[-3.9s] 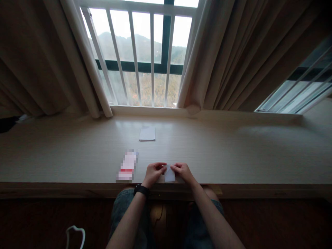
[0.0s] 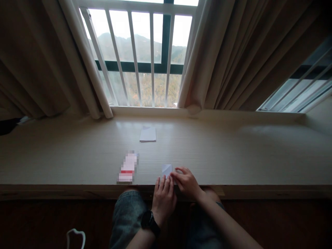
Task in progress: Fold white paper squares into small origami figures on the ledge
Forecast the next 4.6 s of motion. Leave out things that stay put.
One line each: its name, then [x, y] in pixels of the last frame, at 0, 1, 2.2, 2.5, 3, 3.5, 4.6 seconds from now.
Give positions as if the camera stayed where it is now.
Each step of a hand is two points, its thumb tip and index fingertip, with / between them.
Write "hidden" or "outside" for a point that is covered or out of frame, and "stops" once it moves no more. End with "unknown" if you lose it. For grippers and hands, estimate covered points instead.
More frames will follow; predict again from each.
left hand: [174, 192]/[175, 178] [173, 195]/[174, 180] [173, 200]/[174, 181] [174, 201]/[174, 181] [168, 200]/[172, 182] [159, 193]/[160, 179] [168, 172]/[165, 162]
right hand: [176, 178]/[171, 174] [179, 171]/[173, 165] [173, 173]/[168, 167] [170, 170]/[169, 162] [173, 164]/[170, 161] [167, 183]/[167, 175] [177, 168]/[175, 167]

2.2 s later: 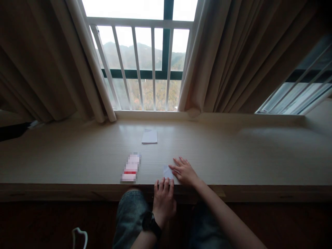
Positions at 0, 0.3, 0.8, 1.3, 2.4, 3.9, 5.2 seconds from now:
left hand: [174, 199]/[175, 180] [175, 200]/[175, 180] [169, 199]/[173, 181] [160, 192]/[162, 178] [169, 172]/[166, 163] [168, 183]/[171, 181] [167, 180]/[171, 176]
right hand: [174, 173]/[169, 167] [171, 170]/[171, 162] [174, 165]/[171, 162] [168, 183]/[168, 175] [178, 168]/[176, 167] [180, 178]/[174, 178] [175, 172]/[172, 170]

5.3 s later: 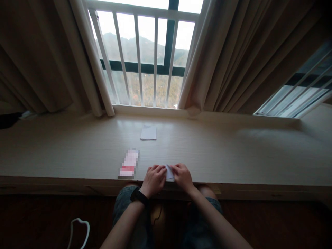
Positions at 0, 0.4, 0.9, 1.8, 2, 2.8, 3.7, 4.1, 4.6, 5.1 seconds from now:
right hand: [174, 170]/[169, 166] [174, 174]/[168, 168] [173, 174]/[167, 169] [173, 175]/[167, 169] [172, 175]/[167, 169] [173, 176]/[167, 168] [173, 180]/[168, 169] [175, 181]/[169, 170] [184, 186]/[176, 175] [175, 183]/[169, 172]

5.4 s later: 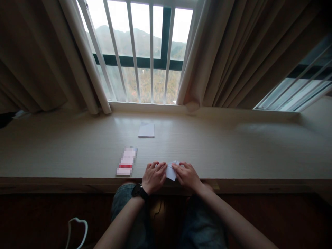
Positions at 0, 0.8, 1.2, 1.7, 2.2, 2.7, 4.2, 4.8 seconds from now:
left hand: [166, 174]/[169, 166] [167, 179]/[171, 170] [165, 181]/[170, 174] [164, 183]/[170, 174] [165, 184]/[171, 176] [166, 186]/[172, 175] [168, 188]/[173, 176] [161, 179]/[170, 174]
right hand: [176, 174]/[172, 165] [171, 168]/[168, 160] [179, 180]/[172, 177] [174, 170]/[173, 172] [173, 168]/[173, 170] [172, 167]/[173, 169] [174, 173]/[171, 173] [174, 181]/[170, 173]

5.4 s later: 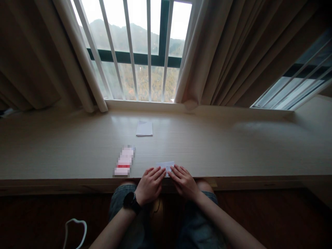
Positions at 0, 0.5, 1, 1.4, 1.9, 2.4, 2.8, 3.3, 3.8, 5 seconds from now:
left hand: [161, 184]/[169, 172] [161, 186]/[170, 172] [163, 185]/[170, 171] [164, 186]/[170, 171] [166, 186]/[170, 171] [164, 186]/[170, 171] [165, 186]/[170, 172] [164, 187]/[170, 171] [165, 185]/[170, 171] [157, 177]/[161, 167]
right hand: [175, 181]/[168, 172] [177, 182]/[168, 172] [177, 185]/[168, 175] [175, 181]/[169, 172] [171, 184]/[167, 175] [170, 184]/[166, 175] [171, 180]/[168, 173] [173, 176]/[170, 169] [175, 173]/[172, 166] [169, 182]/[164, 173]

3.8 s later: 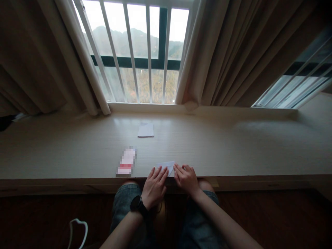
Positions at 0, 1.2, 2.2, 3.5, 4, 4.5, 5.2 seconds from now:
left hand: [166, 185]/[171, 171] [158, 176]/[162, 167] [167, 179]/[171, 171] stops
right hand: [176, 173]/[173, 166] [170, 181]/[165, 173] [173, 165]/[170, 158] [169, 165]/[168, 163] [169, 164]/[169, 163] [168, 163]/[169, 164] [171, 166]/[166, 162]

